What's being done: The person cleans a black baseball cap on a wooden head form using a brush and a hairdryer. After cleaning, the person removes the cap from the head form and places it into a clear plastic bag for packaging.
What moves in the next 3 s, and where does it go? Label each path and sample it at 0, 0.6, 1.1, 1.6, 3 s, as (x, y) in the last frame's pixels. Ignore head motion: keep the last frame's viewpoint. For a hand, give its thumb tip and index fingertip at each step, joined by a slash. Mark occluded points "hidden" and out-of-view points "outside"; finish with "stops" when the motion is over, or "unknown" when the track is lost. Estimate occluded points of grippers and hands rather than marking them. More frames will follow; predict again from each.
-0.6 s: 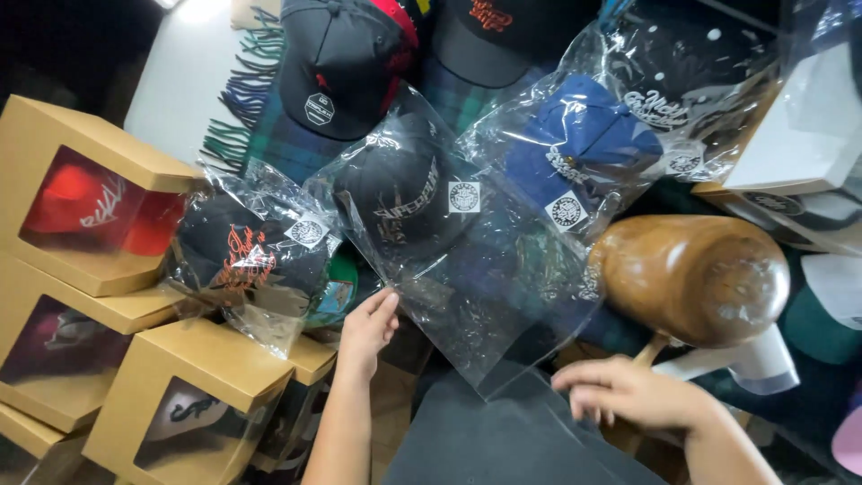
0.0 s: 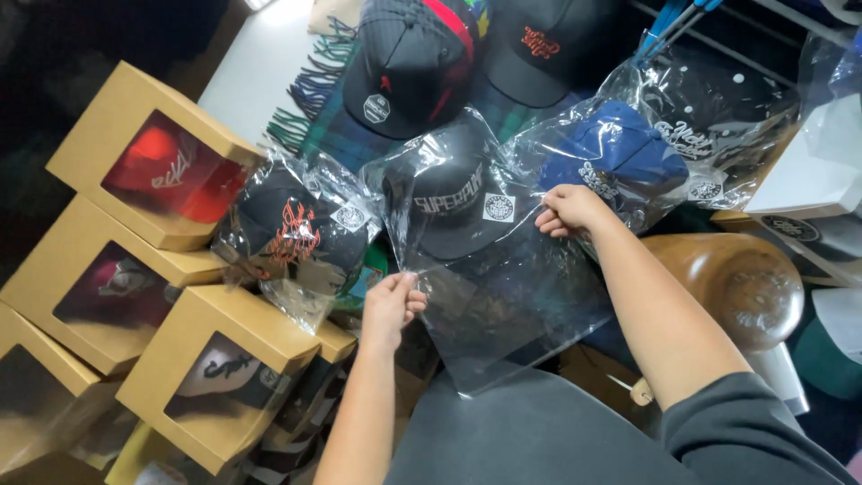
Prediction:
black cap with grey lettering in a clear plastic bag: (458, 213) (459, 223) (466, 215) (493, 150) (482, 252)
left hand: (410, 274)/(415, 276) (410, 271)/(417, 275) (411, 267)/(406, 277) (409, 243)/(398, 247) (436, 292)/(438, 294)
right hand: (545, 195)/(539, 204) (540, 216)/(537, 219) (562, 215)/(552, 227) (631, 197)/(618, 205) (421, 192)/(427, 190)

